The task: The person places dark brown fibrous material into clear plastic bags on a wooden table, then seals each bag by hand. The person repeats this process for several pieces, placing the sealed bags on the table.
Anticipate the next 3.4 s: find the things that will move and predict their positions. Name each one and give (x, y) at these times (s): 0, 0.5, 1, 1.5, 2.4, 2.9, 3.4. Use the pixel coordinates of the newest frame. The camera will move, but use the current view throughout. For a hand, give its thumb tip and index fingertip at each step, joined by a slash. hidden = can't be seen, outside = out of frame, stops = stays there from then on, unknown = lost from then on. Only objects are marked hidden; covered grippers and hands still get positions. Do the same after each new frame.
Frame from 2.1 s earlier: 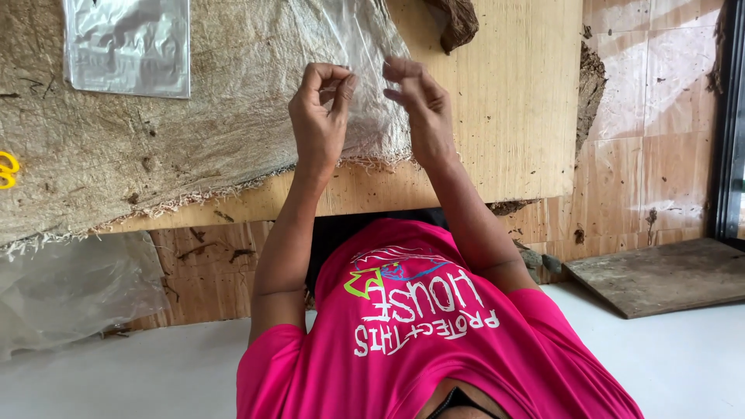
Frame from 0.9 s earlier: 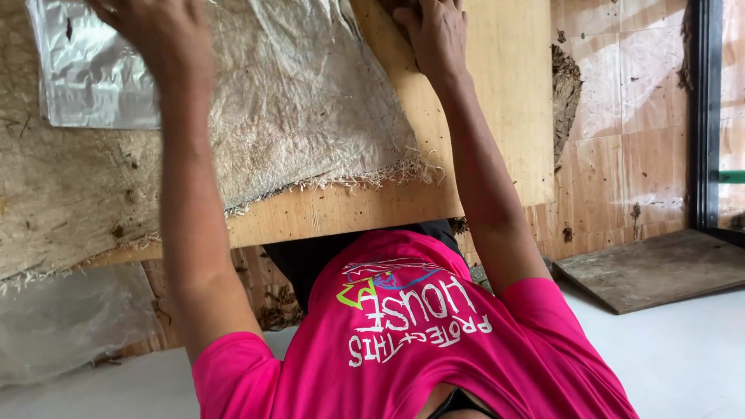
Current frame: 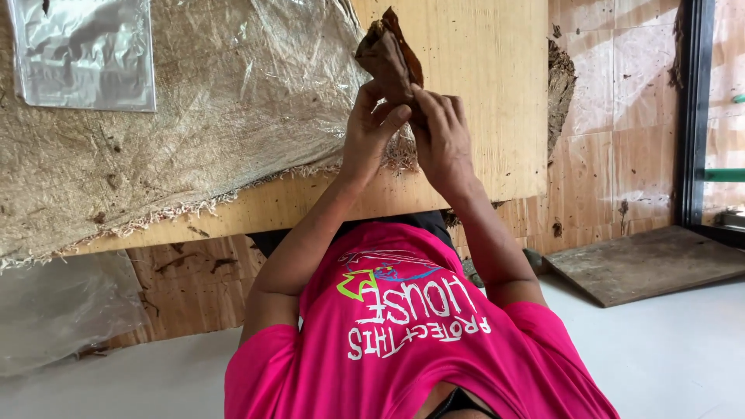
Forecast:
dark brown leaf bundle: (398, 76) (421, 127) (426, 125) (380, 106) (386, 134) (397, 135) (411, 146)
clear plastic bag: (305, 58) (305, 58) (297, 65) (321, 73) (316, 75) (323, 68) (382, 63)
left hand: (410, 108)/(395, 80) (421, 137)/(416, 117) (334, 96)/(318, 90) (346, 113)/(337, 115) (335, 125)/(351, 75) (335, 126)/(363, 80) (357, 144)/(395, 99)
right hand: (413, 118)/(415, 88) (415, 151)/(447, 86) (423, 132)/(412, 121) (364, 106)/(365, 110) (412, 160)/(363, 130) (409, 156)/(384, 126) (404, 148)/(396, 107)

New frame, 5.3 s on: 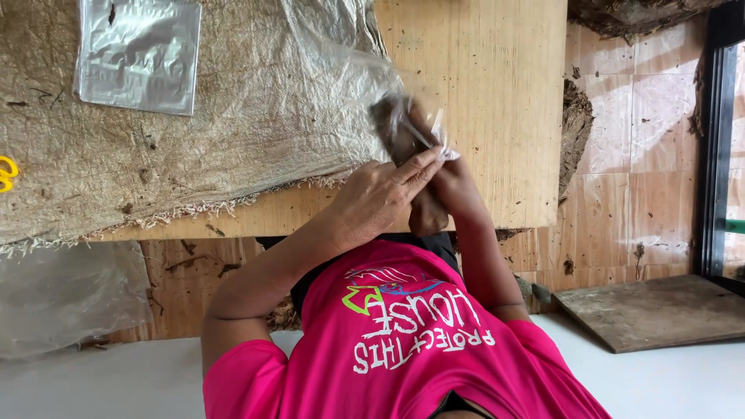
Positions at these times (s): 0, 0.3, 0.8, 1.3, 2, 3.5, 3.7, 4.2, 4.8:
dark brown leaf bundle: (411, 161) (397, 146) (405, 146) (408, 140) (392, 159) (383, 168) (381, 175) (395, 190) (415, 203)
clear plastic bag: (370, 88) (388, 99) (415, 131) (425, 148) (410, 171) (401, 180) (399, 185) (416, 198) (434, 202)
left hand: (412, 181)/(441, 156) (424, 179)/(448, 156) (424, 215)/(453, 190) (437, 255)/(461, 242) (395, 143)/(370, 104) (370, 143)/(350, 108) (374, 155)/(355, 116) (386, 171)/(366, 135) (413, 183)/(406, 151)
right hand: (416, 165)/(410, 144) (419, 143)/(417, 131) (400, 131)/(417, 101) (409, 148)/(431, 111) (394, 162)/(413, 119) (392, 181)/(411, 124) (380, 183)/(405, 120) (415, 174)/(406, 152) (420, 175)/(410, 150)

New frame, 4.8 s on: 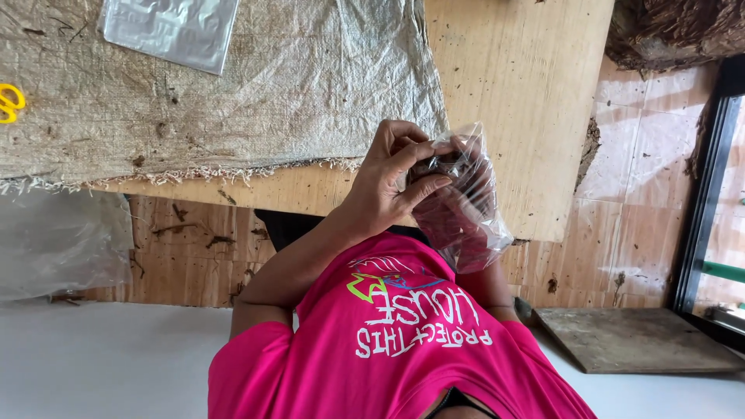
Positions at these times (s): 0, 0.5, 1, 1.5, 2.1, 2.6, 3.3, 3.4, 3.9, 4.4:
dark brown leaf bundle: (440, 198) (437, 202) (434, 205) (429, 206) (425, 206) (424, 198) (424, 186) (424, 186) (421, 181) (420, 177)
clear plastic bag: (459, 200) (457, 202) (454, 204) (450, 204) (450, 204) (450, 195) (444, 180) (444, 180) (442, 177) (428, 168)
left hand: (447, 177)/(446, 144) (450, 171)/(445, 145) (451, 179)/(442, 135) (440, 174)/(422, 134) (431, 171)/(420, 134) (435, 171)/(415, 129) (438, 176)/(424, 127) (439, 170)/(425, 128) (437, 174)/(391, 103) (391, 153)/(380, 104)
right hand: (445, 172)/(438, 146) (465, 212)/(466, 182) (429, 191)/(443, 146) (412, 194)/(440, 135) (421, 197)/(443, 147) (419, 186)/(446, 153) (428, 172)/(442, 154) (427, 170)/(442, 151) (425, 166)/(440, 150) (430, 155)/(436, 149)

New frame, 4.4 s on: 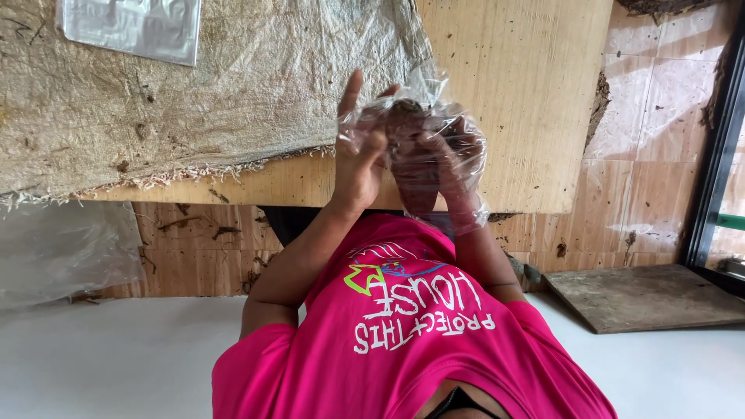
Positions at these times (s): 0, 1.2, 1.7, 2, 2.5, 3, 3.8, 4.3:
dark brown leaf bundle: (413, 157) (333, 70) (295, 49) (327, 58) (336, 110) (352, 256) (377, 219) (381, 220)
clear plastic bag: (421, 147) (366, 91) (331, 66) (336, 58) (358, 107) (349, 251) (380, 202) (391, 202)
left hand: (379, 136)/(364, 81) (290, 43)/(305, 16) (236, 28)/(259, 2) (272, 34)/(281, 8) (285, 110)/(273, 85) (350, 277)/(285, 192) (404, 197)/(413, 176) (406, 211)/(413, 193)
right hand: (423, 132)/(430, 125) (432, 181)/(430, 111) (478, 178)/(553, 85) (387, 125)/(426, 41) (481, 117)/(482, 110) (369, 209)/(346, 220) (413, 154)/(421, 147) (456, 146)/(465, 132)

